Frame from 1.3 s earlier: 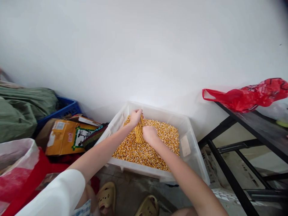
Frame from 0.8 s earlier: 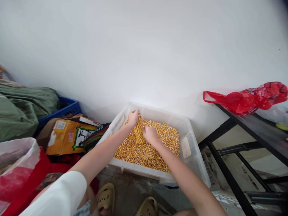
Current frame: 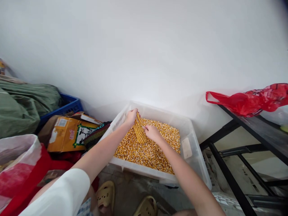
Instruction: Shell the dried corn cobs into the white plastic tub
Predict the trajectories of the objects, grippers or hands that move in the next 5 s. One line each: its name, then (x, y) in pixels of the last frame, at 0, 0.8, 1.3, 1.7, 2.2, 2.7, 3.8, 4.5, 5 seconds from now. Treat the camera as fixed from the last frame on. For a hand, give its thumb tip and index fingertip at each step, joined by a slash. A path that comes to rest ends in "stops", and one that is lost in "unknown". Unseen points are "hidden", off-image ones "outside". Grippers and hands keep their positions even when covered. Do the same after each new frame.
left hand: (137, 110)/(139, 112) (139, 110)/(140, 113) (139, 110)/(140, 113) (139, 110)/(140, 113) (141, 111)/(142, 114) (143, 113)/(144, 115) (139, 111)/(140, 113) (141, 111)/(142, 114) (143, 112)/(144, 115)
right hand: (144, 127)/(145, 130) (145, 128)/(146, 131) (145, 128)/(146, 130) (145, 128)/(146, 131) (146, 129)/(146, 132) (146, 132)/(146, 133) (146, 126)/(146, 129) (146, 132)/(147, 133) (146, 132)/(146, 136)

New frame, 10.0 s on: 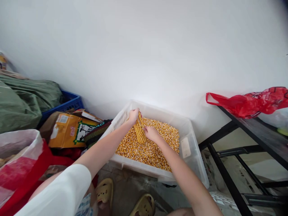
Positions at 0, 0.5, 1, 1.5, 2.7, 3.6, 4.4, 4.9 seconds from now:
left hand: (138, 110)/(140, 112) (140, 110)/(141, 112) (141, 110)/(142, 112) (148, 113)/(150, 117) (137, 109)/(139, 112) (140, 110)/(141, 112) (142, 112)/(144, 115) (144, 112)/(145, 115)
right hand: (143, 130)/(144, 133) (146, 130)/(146, 134) (145, 130)/(146, 132) (148, 133)/(149, 136) (145, 130)/(146, 133) (146, 132)/(146, 133) stops

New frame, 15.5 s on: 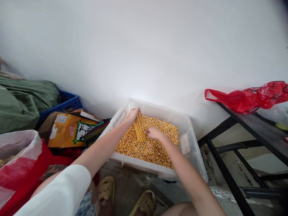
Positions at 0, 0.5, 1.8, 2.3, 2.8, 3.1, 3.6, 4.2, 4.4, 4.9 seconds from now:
right hand: (145, 133)/(147, 135) (147, 135)/(147, 136) (145, 134)/(147, 137) (147, 131)/(145, 138) (149, 123)/(149, 129) (146, 132)/(148, 135) (147, 133)/(148, 136) (150, 133)/(143, 131) stops

